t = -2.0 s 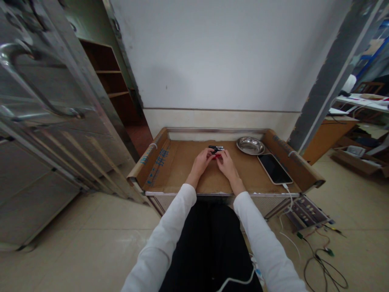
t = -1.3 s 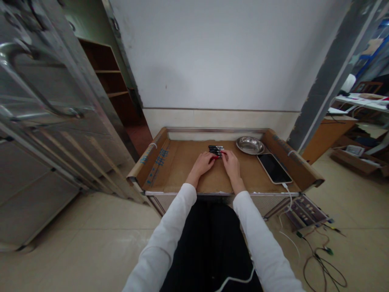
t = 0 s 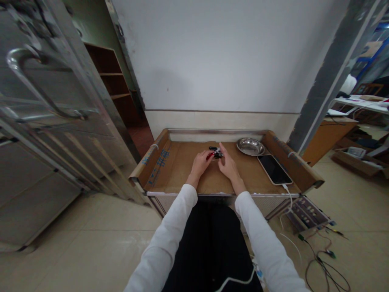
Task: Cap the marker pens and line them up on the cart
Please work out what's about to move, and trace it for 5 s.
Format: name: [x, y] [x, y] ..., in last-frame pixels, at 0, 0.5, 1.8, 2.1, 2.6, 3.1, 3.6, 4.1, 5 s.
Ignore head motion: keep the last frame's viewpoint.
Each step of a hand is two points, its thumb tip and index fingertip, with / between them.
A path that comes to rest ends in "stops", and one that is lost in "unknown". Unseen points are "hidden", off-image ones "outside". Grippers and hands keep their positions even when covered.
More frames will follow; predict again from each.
red-capped marker pen: [213, 154] [199, 154] stops
black-capped marker pen: [218, 156] [218, 156] [218, 156] [217, 155] [216, 155] [217, 157] [215, 157] [213, 155] [202, 155]
left hand: [213, 156]/[214, 153] [197, 154]/[199, 154] [212, 160]/[213, 160] [213, 159]/[215, 159] [215, 158]/[215, 154] [215, 161]/[216, 154] [214, 160]/[214, 159] [212, 157]/[213, 155] [202, 156]/[203, 155]
right hand: [220, 160]/[219, 145] [223, 161]/[219, 157] [220, 161]/[218, 160] [220, 159]/[218, 158] [217, 160]/[214, 159] [223, 155]/[222, 154] [225, 157]/[222, 155] [218, 160]/[219, 145] [218, 160]/[215, 154]

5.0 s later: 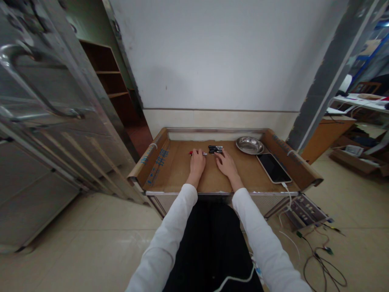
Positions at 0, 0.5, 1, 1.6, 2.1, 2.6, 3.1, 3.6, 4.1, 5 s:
right hand: [218, 159]/[215, 153] [219, 159]/[216, 152] [220, 159]/[218, 152] [223, 159]/[221, 155] [222, 159]/[221, 157] [224, 158]/[223, 157] [221, 157]/[219, 156] [220, 157]/[218, 155] [223, 155]/[222, 152] [220, 158]/[217, 145]

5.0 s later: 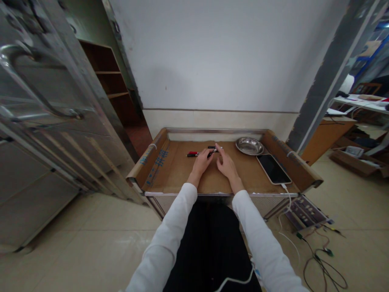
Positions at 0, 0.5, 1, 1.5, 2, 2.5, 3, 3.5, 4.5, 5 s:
black-capped marker pen: [212, 152] [200, 154] [199, 157] [194, 159] stops
left hand: [213, 154]/[215, 151] [201, 156]/[200, 154] [199, 158]/[198, 156] [210, 157]/[211, 156] [213, 155]/[214, 154] [213, 155]/[214, 155] [211, 154]/[212, 154] [214, 155]/[216, 155] [216, 154]/[219, 154] [217, 156]/[221, 148]
right hand: [219, 159]/[217, 145] [223, 160]/[221, 148] [222, 160]/[220, 153] [221, 160]/[220, 155] [220, 160]/[218, 153] [220, 158]/[220, 155] [218, 158]/[218, 157] [223, 156]/[218, 155] stops

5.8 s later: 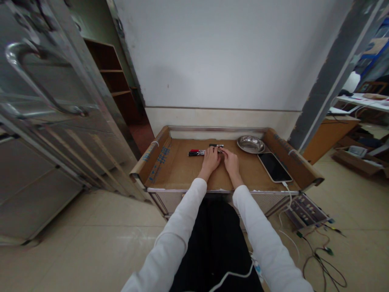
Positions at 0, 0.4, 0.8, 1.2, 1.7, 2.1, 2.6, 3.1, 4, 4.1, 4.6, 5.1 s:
black-capped marker pen: [219, 152] [220, 152] [218, 152] [216, 152] [205, 149] [200, 154] [200, 154] [193, 156] [198, 156] stops
left hand: [218, 156]/[219, 147] [220, 156]/[220, 154] [219, 154]/[219, 151] [218, 153]/[218, 151] [209, 150]/[207, 148] [202, 156]/[202, 153] [204, 157]/[199, 152] [204, 157]/[200, 153] [216, 154]/[215, 152] [216, 153]/[215, 152] [215, 152]/[216, 153] [216, 153]/[219, 147]

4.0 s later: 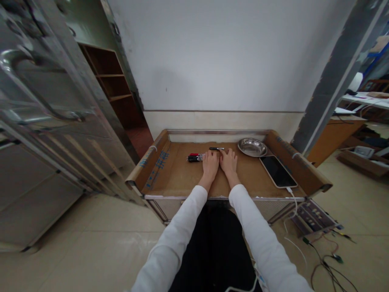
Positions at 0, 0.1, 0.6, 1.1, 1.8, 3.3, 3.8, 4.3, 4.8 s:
black-capped marker pen: [216, 148] [216, 148] [216, 148] [216, 148] [218, 149] [217, 156] [208, 152] [200, 156] [200, 158]
left hand: [216, 157]/[215, 155] [216, 157]/[216, 156] [215, 156]/[217, 156] [216, 156]/[219, 150] [218, 156]/[217, 148] [217, 159]/[219, 154] [211, 155]/[211, 152] [200, 159]/[199, 157] [201, 160]/[200, 158]

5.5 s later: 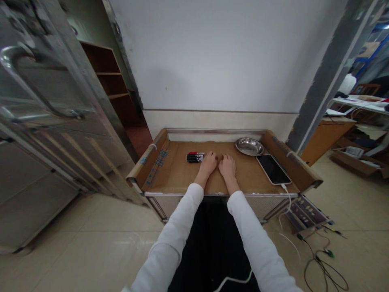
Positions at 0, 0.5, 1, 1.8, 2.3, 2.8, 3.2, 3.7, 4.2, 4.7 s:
black-capped marker pen: [196, 160] [196, 160] [196, 160] [194, 159] [199, 158] [211, 155] stops
left hand: [214, 158]/[217, 158] [214, 160]/[217, 159] [214, 159]/[217, 159] [204, 159]/[206, 157] [208, 158]/[212, 157] [209, 156]/[212, 154] [208, 156]/[212, 150] [213, 153]/[212, 148] [209, 150]/[208, 147] [207, 149]/[205, 146]
right hand: [223, 161]/[222, 155] [224, 161]/[222, 156] [223, 161]/[223, 157] [223, 161]/[222, 157] [221, 161]/[218, 156] [217, 161]/[214, 158] [222, 157]/[220, 156] stops

